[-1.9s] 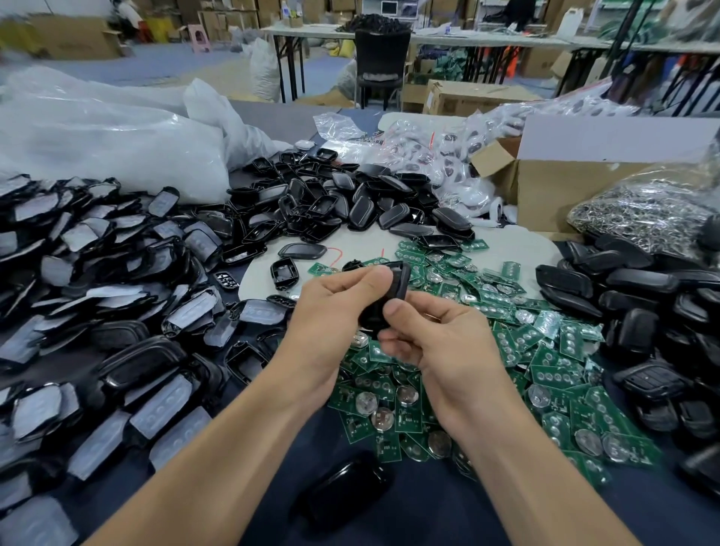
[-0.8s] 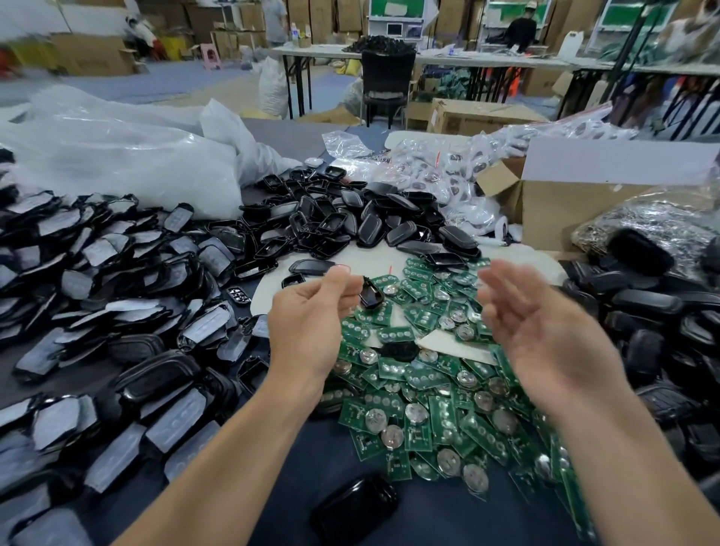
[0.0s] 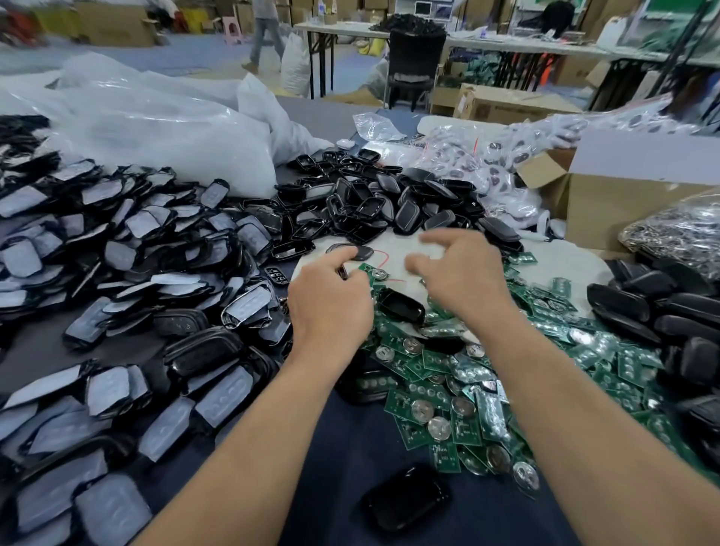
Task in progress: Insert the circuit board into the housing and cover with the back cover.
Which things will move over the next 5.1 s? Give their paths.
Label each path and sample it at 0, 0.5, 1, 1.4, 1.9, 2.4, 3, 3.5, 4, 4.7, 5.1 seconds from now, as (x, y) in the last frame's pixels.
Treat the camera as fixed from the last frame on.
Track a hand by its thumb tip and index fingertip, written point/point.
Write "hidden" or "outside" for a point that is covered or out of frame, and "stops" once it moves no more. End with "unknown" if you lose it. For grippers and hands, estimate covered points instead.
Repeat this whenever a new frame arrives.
black key fob housing: (401, 305) (396, 301) (434, 299) (406, 285) (411, 289) (406, 283) (411, 290) (418, 289) (420, 281) (440, 287) (440, 298)
green circuit board: hidden hidden hidden hidden (463, 307) (461, 292) (461, 294) (464, 298) (460, 286) (468, 289) (477, 296)
left hand: (352, 269)/(356, 242) (400, 303)/(385, 283) (422, 298)/(427, 268) (397, 285)/(396, 280) (408, 292)/(407, 276) (398, 283)/(407, 274) (410, 289)/(414, 279) (416, 288)/(420, 282) (421, 290)/(416, 268) (414, 302)/(435, 288) (414, 298)/(438, 283)
right hand: (400, 258)/(407, 242) (387, 255)/(358, 239) (429, 329)/(415, 306) (436, 320)/(433, 310) (456, 312)/(458, 303) (472, 299)/(472, 292) (471, 302)/(458, 283) (466, 305)/(457, 276) (469, 294)/(482, 289) (475, 287)/(489, 281) (491, 295)/(504, 280)

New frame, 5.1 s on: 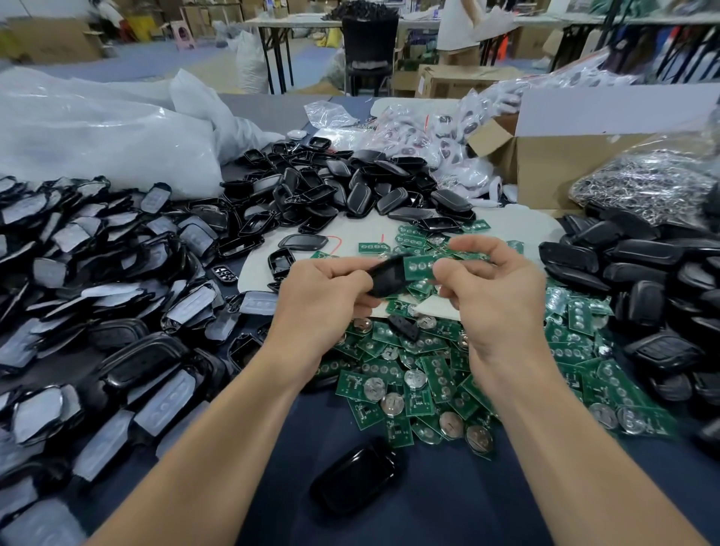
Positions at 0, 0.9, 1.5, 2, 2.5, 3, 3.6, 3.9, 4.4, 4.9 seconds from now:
black key fob housing: (387, 276) (398, 261) (391, 274) stops
green circuit board: (421, 268) (408, 258) (404, 276) (406, 276) (402, 279) (404, 278) (405, 273) (403, 275) (402, 267) (397, 272)
left hand: (361, 279)/(383, 261) (411, 295)/(422, 246) (387, 288)/(410, 280) (393, 289)/(410, 284) (395, 288)/(407, 279) (392, 288)/(397, 276) (397, 282)/(403, 271) (398, 279)/(408, 273) (395, 281)/(400, 276) (395, 296)/(400, 280)
right hand: (434, 265)/(444, 248) (415, 271)/(422, 266) (419, 266)/(415, 254) (417, 265)/(417, 257) (416, 267)/(418, 260) (416, 267)/(416, 258) (418, 265)/(417, 251) (417, 264)/(417, 250) (411, 256)/(424, 240) (405, 271)/(411, 256)

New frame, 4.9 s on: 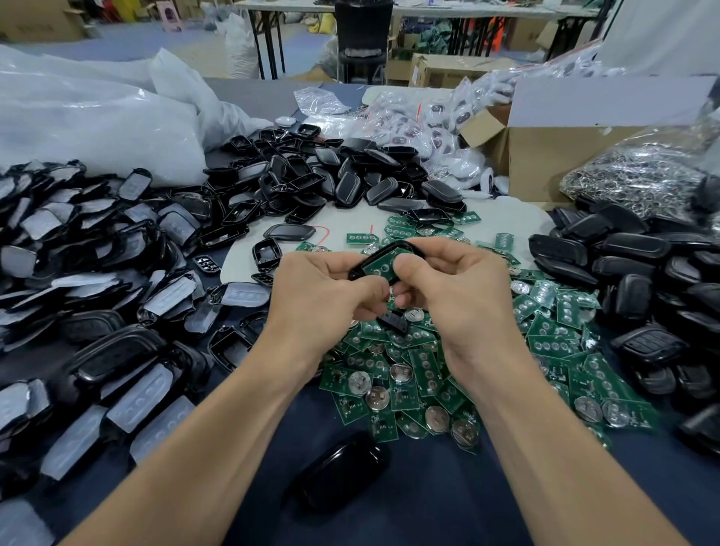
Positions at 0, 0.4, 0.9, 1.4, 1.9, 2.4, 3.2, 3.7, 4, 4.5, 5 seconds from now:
black key fob housing: (384, 262) (391, 272) (394, 271) (390, 263) (394, 251) (399, 256) (394, 256) (387, 267) (376, 268) (370, 269) (383, 269)
green circuit board: (385, 265) (391, 273) (397, 270) (393, 259) (395, 246) (398, 252) (395, 253) (390, 260) hidden hidden hidden
black cover with gray button pad: (245, 294) (245, 294) (245, 294) (245, 294) (245, 294) (261, 281) (354, 246) (374, 257) (371, 262) (377, 262) (392, 256)
left hand: (383, 289)/(389, 272) (380, 286)/(392, 287) (384, 280)/(393, 285) (383, 264)/(396, 284) (369, 230)/(386, 263) (216, 305)/(249, 296) (350, 257)/(358, 244) (369, 266)/(364, 255) (361, 272)/(359, 251) (376, 270)/(382, 257) (392, 285)/(396, 258)
right hand: (394, 264)/(400, 248) (396, 271)/(400, 259) (394, 279)/(389, 252) (392, 281)/(387, 270) (393, 266)/(372, 253) (405, 264)/(376, 260) (401, 266)/(379, 255) (380, 284)/(362, 260) (376, 282)/(372, 259) (379, 258)/(397, 250) (382, 260)/(379, 257)

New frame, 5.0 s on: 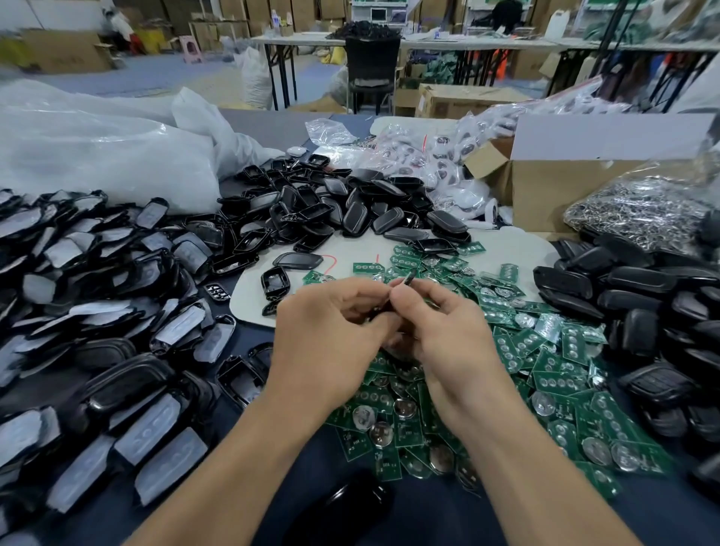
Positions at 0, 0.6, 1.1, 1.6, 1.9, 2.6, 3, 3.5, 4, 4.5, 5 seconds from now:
black key fob housing: (389, 302) (365, 316) (370, 284) (380, 293) (382, 298) (382, 301) (386, 319) (389, 318) (391, 312) (381, 301) (393, 304)
green circuit board: hidden hidden (370, 283) (382, 292) hidden hidden hidden hidden hidden hidden hidden
black cover with gray button pad: (398, 289) (421, 283) (411, 288) (395, 301) (391, 301) (389, 302) (391, 318) (394, 317) (394, 310) (384, 298) (395, 303)
left hand: (398, 317)/(402, 291) (380, 317)/(368, 298) (365, 295)/(372, 286) (386, 305)/(402, 289) (390, 319)/(401, 303) (387, 334)/(391, 269) (364, 299)/(383, 288) (367, 300)/(378, 290) (388, 305)/(399, 293) (385, 301)/(397, 278) (380, 310)/(385, 285)
right hand: (388, 292)/(385, 289) (426, 290)/(402, 268) (415, 297)/(394, 277) (389, 313)/(383, 296) (381, 315)/(383, 297) (382, 319)/(375, 293) (378, 330)/(363, 287) (381, 331)/(368, 287) (393, 305)/(388, 290) (389, 302)/(378, 279) (394, 308)/(389, 281)

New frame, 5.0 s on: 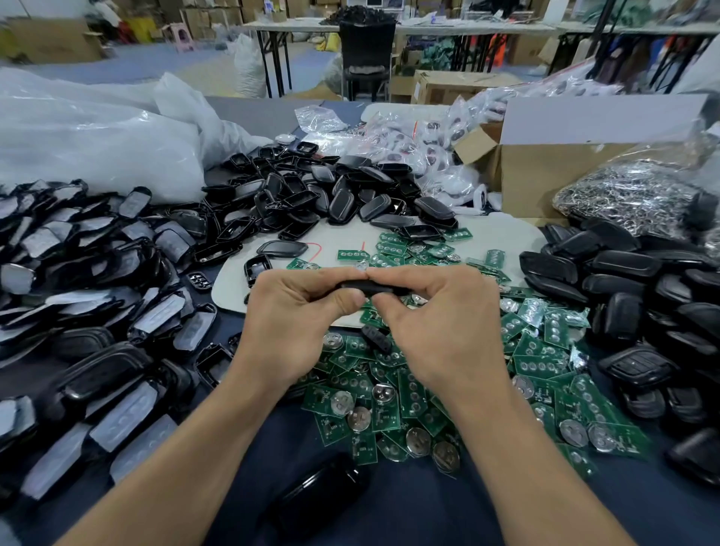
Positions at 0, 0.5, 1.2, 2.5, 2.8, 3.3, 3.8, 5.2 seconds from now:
black key fob housing: (371, 289) (352, 284) (510, 201) hidden hidden hidden hidden hidden
black cover with gray button pad: (371, 287) (352, 279) (510, 199) hidden hidden hidden hidden hidden
black key fob housing: hidden hidden hidden (365, 310) (335, 279) (323, 287) (332, 288) (357, 332)
green circuit board: hidden hidden hidden hidden hidden hidden (404, 284) (390, 294)
left hand: (359, 295)/(364, 270) (359, 262)/(376, 267) (294, 234)/(337, 250) (352, 283)/(367, 269) (324, 278)/(331, 253) (321, 257)/(340, 250) (322, 273)/(335, 245) (361, 297)/(368, 289)
right hand: (373, 293)/(367, 265) (353, 293)/(352, 272) (515, 209)/(467, 213) (354, 317)/(334, 274) (397, 304)/(391, 264) (356, 304)/(368, 268) (419, 284)/(404, 257) (393, 297)/(396, 269)

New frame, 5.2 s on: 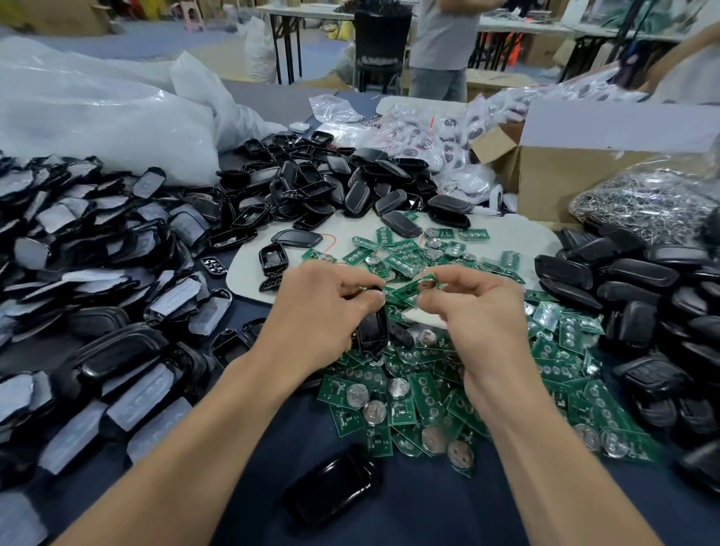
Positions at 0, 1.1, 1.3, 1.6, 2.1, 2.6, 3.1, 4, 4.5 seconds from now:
black key fob housing: (371, 326) (402, 280) (377, 268) (394, 271) (389, 279) stops
green circuit board: (407, 290) (423, 306) (426, 309) (397, 286) stops
left hand: (377, 292)/(384, 284) (384, 290)/(410, 283) (354, 275)/(381, 256) (370, 283)/(393, 259) (388, 302)/(404, 275) (390, 299)/(397, 282) (391, 299)/(395, 288) (375, 304)/(394, 282) (377, 305)/(400, 277)
right hand: (410, 294)/(416, 266) (409, 283)/(411, 274) (433, 277)/(437, 253) (399, 283)/(410, 289) (406, 281)/(412, 287) (405, 279)/(411, 285) (401, 277)/(410, 282) (409, 275)/(410, 281) (410, 277)/(408, 283)

